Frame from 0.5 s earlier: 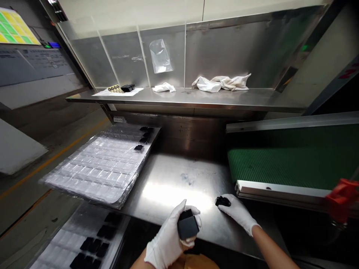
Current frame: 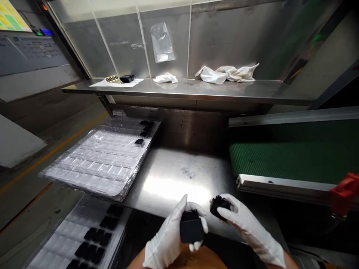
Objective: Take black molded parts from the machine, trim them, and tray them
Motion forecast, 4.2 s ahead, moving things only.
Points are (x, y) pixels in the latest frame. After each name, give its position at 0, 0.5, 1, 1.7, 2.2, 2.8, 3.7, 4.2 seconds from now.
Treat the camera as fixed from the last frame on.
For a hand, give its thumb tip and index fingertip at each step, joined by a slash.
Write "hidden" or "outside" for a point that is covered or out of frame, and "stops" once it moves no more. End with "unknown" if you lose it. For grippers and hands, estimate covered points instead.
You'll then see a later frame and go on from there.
black molded plastic part: (191, 227) (189, 222) (189, 239) (188, 243) (193, 239) (196, 230) (194, 225) (192, 224)
black molded plastic part: (220, 208) (224, 218) (224, 221) (215, 234) (213, 236) (212, 232) (218, 228) (215, 226)
left hand: (185, 194)/(202, 214) (207, 237)/(199, 220) (180, 201)/(198, 226) (189, 217)/(199, 225) (189, 208)/(205, 227) (198, 226)/(201, 230) (208, 238)/(204, 222) (207, 233)/(202, 230)
right hand: (215, 208)/(215, 203) (220, 218)/(216, 208) (222, 220)/(217, 210) (222, 256)/(203, 220) (212, 239)/(206, 213) (211, 235)/(213, 216) (227, 235)/(225, 210) (224, 233)/(221, 210)

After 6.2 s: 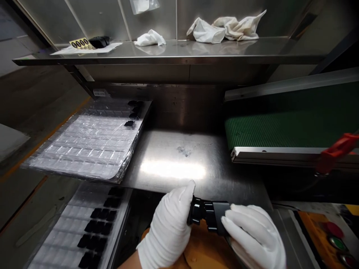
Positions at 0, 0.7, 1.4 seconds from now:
black molded plastic part: (196, 211) (184, 201) (183, 195)
black molded plastic part: (217, 217) (210, 198) (212, 180)
left hand: (184, 209)/(197, 181) (191, 212)/(199, 209) (189, 190)/(193, 191)
right hand: (234, 228)/(224, 223) (208, 203)/(204, 200) (210, 184)/(213, 184)

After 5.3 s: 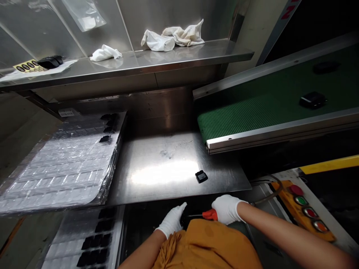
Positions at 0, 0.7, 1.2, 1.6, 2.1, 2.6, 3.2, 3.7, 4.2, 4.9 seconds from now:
black molded plastic part: hidden (181, 217) (175, 216) (169, 213) (170, 213) (173, 216) (175, 215) (176, 214) (167, 218) (166, 221)
red air blow gun: (210, 214) (209, 211) (203, 219) (204, 217) (200, 215) (202, 212) (204, 208) (202, 211) (201, 215) (198, 221)
right hand: (217, 222)/(219, 216) (216, 220)/(218, 214) (214, 226)/(213, 221) (212, 226)/(213, 221) (211, 218)/(210, 218) unknown

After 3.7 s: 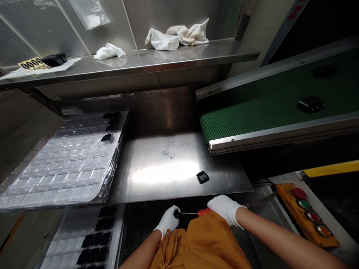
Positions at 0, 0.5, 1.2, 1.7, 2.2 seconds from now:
black molded plastic part: (177, 214) (168, 218) (167, 220) (170, 225) (152, 215)
red air blow gun: (204, 212) (203, 216) (201, 222) (196, 223) hidden
left hand: (177, 222)/(180, 213) (172, 209)/(171, 210) (169, 206)/(168, 213) (175, 215)/(170, 215) (153, 204)/(153, 206)

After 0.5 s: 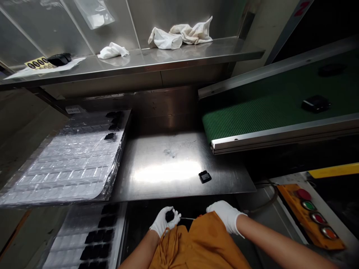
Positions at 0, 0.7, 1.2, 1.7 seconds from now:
black molded plastic part: (169, 216) (169, 218) (171, 223) (154, 213)
red air blow gun: (204, 215) (202, 221) (198, 222) hidden
left hand: (174, 207)/(173, 209) (171, 204)/(169, 212) (176, 214)/(172, 213) (155, 202)/(155, 204)

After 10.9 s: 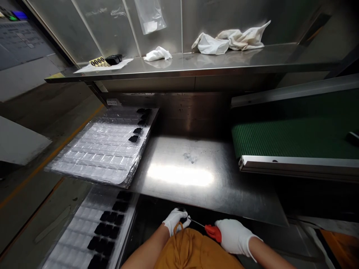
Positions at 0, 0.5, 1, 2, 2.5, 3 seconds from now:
left hand: (188, 215)/(184, 210) (188, 227)/(189, 216) (187, 232)/(196, 214) (187, 225)/(191, 215) (184, 206)/(180, 209) unknown
right hand: (219, 245)/(219, 237) (228, 246)/(222, 237) unknown

